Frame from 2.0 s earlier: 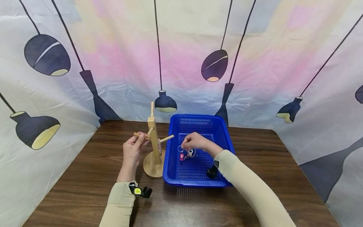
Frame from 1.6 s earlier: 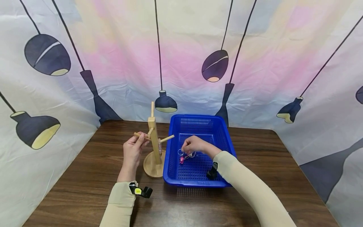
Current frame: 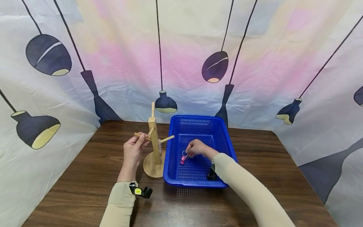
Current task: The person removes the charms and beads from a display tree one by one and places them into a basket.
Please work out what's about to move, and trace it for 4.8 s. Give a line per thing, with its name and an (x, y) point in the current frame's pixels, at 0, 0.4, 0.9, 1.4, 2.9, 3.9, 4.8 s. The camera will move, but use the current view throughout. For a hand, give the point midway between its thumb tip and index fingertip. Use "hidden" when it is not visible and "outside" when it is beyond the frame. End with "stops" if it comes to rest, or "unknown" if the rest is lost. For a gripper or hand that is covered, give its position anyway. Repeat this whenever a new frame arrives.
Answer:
right hand: (182, 153) (184, 152) (184, 152) (185, 154) (181, 148) (168, 135) (167, 140)

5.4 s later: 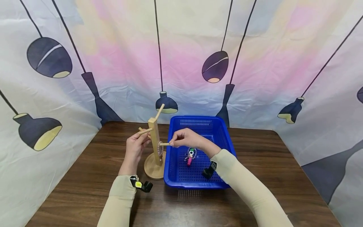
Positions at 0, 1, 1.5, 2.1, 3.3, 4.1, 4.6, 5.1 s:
left hand: (142, 132) (149, 130) (150, 130) (153, 129) (152, 129) (136, 125) (138, 120) (138, 119)
right hand: (166, 145) (160, 153) (157, 154) (153, 155) stops

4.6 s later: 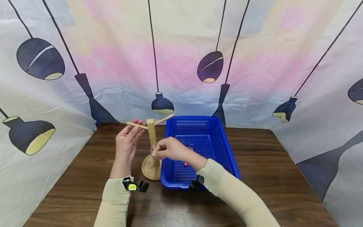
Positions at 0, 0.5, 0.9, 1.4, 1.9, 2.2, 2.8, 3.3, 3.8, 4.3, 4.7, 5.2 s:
right hand: (149, 156) (149, 156) (149, 157) (149, 157) (148, 156) (148, 148) (152, 146) (152, 147) (151, 148) (151, 150) (151, 151) (151, 153)

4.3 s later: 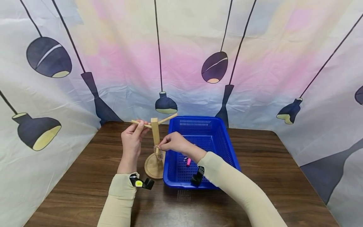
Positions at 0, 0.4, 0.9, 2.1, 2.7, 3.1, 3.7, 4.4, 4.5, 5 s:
pale pink bead bracelet: (158, 153) (158, 154) (157, 156) (157, 159) (157, 160) (157, 161) (158, 159) (166, 151) (168, 150) (175, 151)
right hand: (155, 149) (155, 150) (154, 151) (155, 154) (155, 155) (154, 156) (155, 153) (163, 144) (165, 144) (172, 145)

